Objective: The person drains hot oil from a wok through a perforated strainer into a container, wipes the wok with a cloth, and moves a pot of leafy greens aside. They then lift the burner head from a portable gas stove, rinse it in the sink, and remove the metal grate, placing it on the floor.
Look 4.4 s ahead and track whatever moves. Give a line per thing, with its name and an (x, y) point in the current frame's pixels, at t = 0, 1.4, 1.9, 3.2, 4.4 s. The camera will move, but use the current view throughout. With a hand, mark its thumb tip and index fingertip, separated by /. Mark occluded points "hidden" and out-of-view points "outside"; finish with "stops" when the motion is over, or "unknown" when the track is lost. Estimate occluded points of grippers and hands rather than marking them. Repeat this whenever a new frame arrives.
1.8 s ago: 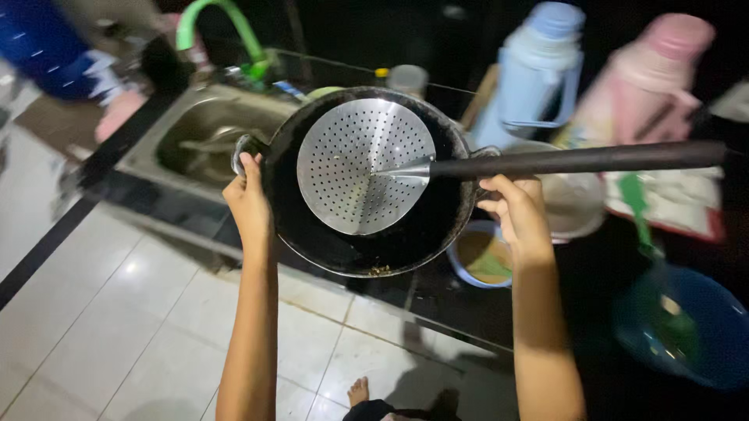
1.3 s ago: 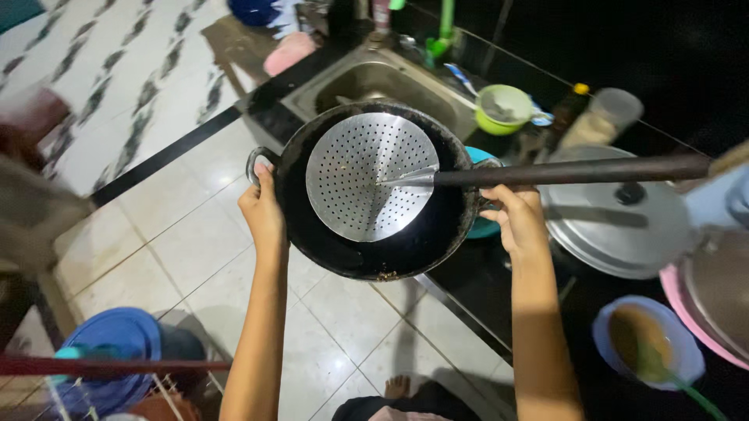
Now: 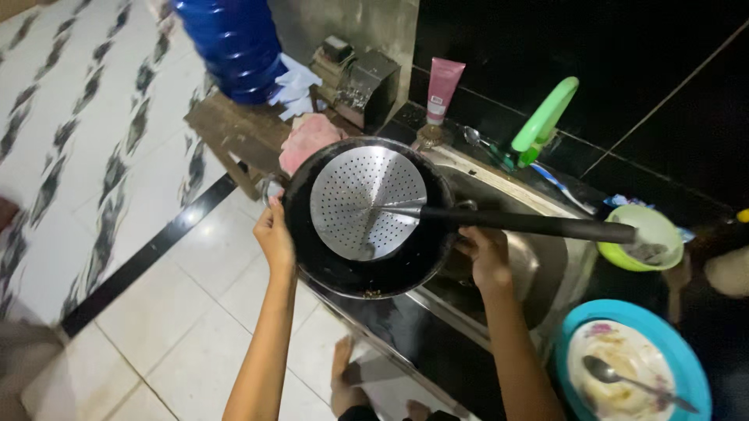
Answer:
black wok: (369, 220) (278, 149) (279, 150) (269, 132) hidden
perforated metal strainer with dark handle: (372, 203) (282, 138) (282, 141) (273, 127) hidden
left hand: (273, 198)/(285, 194) (205, 140)/(224, 148) (225, 140)/(238, 141) (261, 135)/(240, 123) outside
right hand: (469, 224)/(468, 222) (360, 161)/(358, 164) (345, 177)/(348, 174) (336, 189)/(338, 188) outside

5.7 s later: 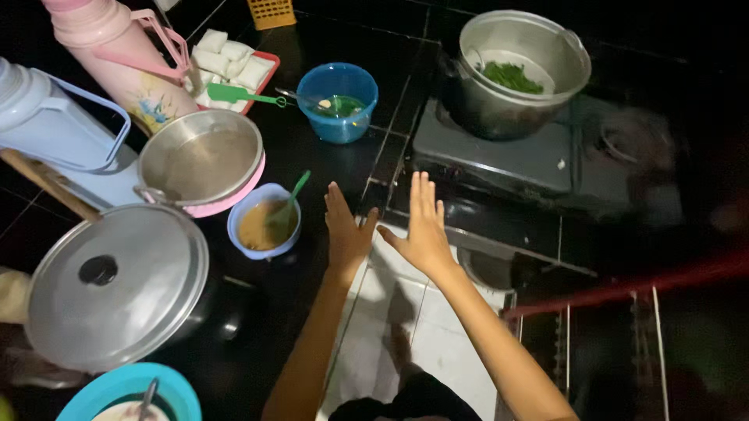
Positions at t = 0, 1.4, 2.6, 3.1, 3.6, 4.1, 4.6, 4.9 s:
translucent blue plastic tub: (337, 103) (333, 47) outside (331, 1) stops
left hand: (378, 211)/(333, 184) (328, 68)/(311, 69) outside (338, 6)/outside outside (449, 15)/outside (488, 23)/(482, 10) (475, 36)/(464, 26)
right hand: (380, 230)/(422, 172) (333, 62)/(343, 51) outside (340, 2)/outside (391, 0)/outside (507, 9)/outside (566, 11)/outside (569, 11)/(581, 2)

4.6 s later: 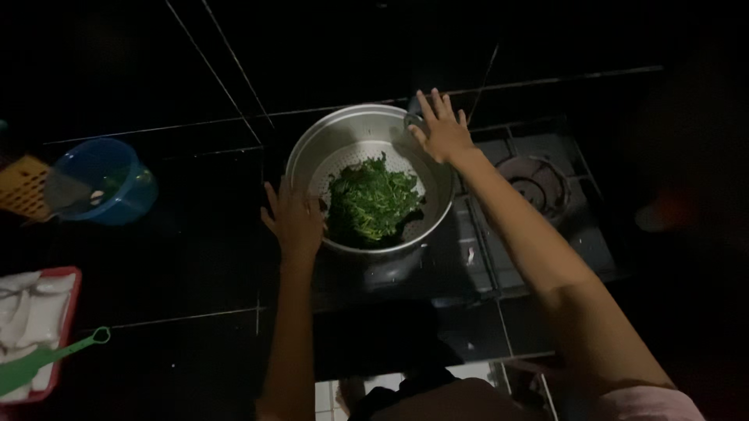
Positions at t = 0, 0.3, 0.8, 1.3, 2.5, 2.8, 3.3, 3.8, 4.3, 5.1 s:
metal steamer pot of leafy greens: (371, 180) (371, 180) (376, 178) (377, 182) (332, 220) (283, 240) (235, 235) (214, 221) (197, 215) (207, 192)
left hand: (314, 194)/(298, 175) (307, 206)/(285, 195) (282, 222)/(273, 238) (276, 219)/(284, 230) (212, 286)/(225, 298) (162, 324)/(178, 336) (122, 326)/(140, 330) (106, 312)/(129, 314) (74, 281)/(78, 299) (83, 238)/(76, 261)
right hand: (412, 128)/(421, 92) (416, 120)/(423, 98) (435, 114)/(445, 108) (445, 110)/(453, 115) (394, 134)/(401, 142) (331, 150)/(339, 155) (272, 147)/(280, 151) (263, 136)/(253, 124) (267, 140)/(259, 128) (282, 125)/(286, 115)

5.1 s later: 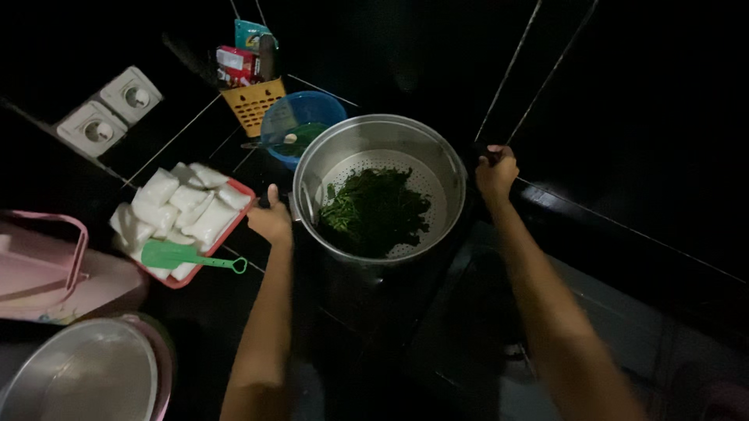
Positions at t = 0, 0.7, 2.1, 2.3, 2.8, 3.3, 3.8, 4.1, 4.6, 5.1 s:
square four-pronged burner support: (504, 294) (504, 294) (504, 294) (504, 294) (504, 294) (504, 294) (504, 294) (504, 294) (521, 296) (522, 296)
left hand: (273, 182)/(258, 197) (286, 203)/(261, 195) (347, 398)/(300, 366) outside/(306, 405) outside/(362, 406) (502, 418)/(486, 387) (477, 395)/(472, 379) (496, 369)/(490, 351) (473, 357)/(471, 351) (482, 337)/(478, 326)
right hand: (483, 158)/(493, 151) (472, 175)/(483, 155) (356, 395)/(375, 335) outside/(377, 369) outside/(428, 384) outside (572, 380)/(587, 383) (577, 375)/(586, 377) (575, 375)/(583, 374) (579, 372)/(584, 370)

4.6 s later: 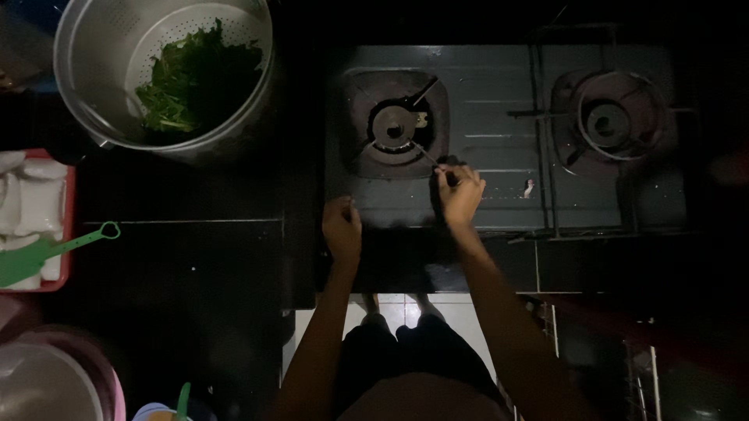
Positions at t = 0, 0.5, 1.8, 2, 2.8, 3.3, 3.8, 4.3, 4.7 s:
square four-pronged burner support: (394, 124) (396, 123) (393, 129) (390, 129) (289, 217) outside outside outside outside
left hand: (352, 203)/(349, 199) (353, 182)/(348, 174) (349, 165)/(344, 166) (341, 172)/(337, 173) (250, 324)/(246, 324) outside outside outside outside
right hand: (438, 172)/(444, 168) (441, 167)/(444, 163) (440, 162)/(445, 165) (435, 167)/(440, 170) (364, 249)/(369, 246) outside outside outside outside

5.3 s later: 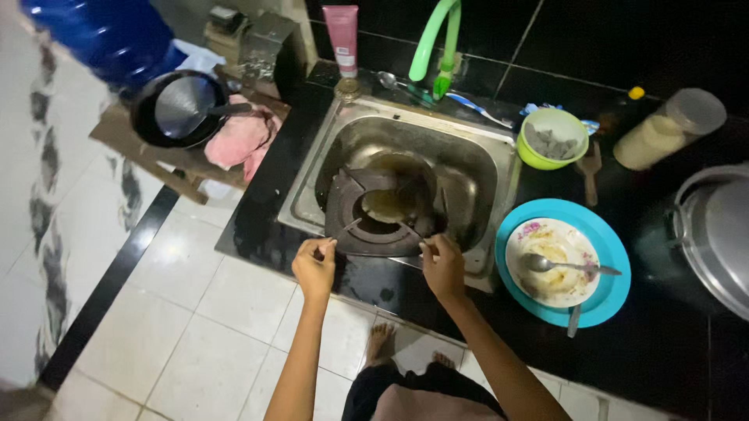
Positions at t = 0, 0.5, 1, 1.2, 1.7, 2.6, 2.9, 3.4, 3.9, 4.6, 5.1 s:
square four-pronged burner support: (379, 213) (386, 200) (392, 195) (387, 200) (387, 200) hidden hidden hidden hidden hidden hidden
left hand: (333, 241)/(328, 241) (345, 217)/(341, 218) (357, 217)/(354, 217) (364, 213)/(360, 214) (485, 261)/(485, 230) outside outside unknown
right hand: (421, 241)/(427, 244) (416, 229)/(422, 231) (422, 230)/(429, 230) (420, 227)/(428, 227) (491, 266)/(524, 252) outside outside unknown

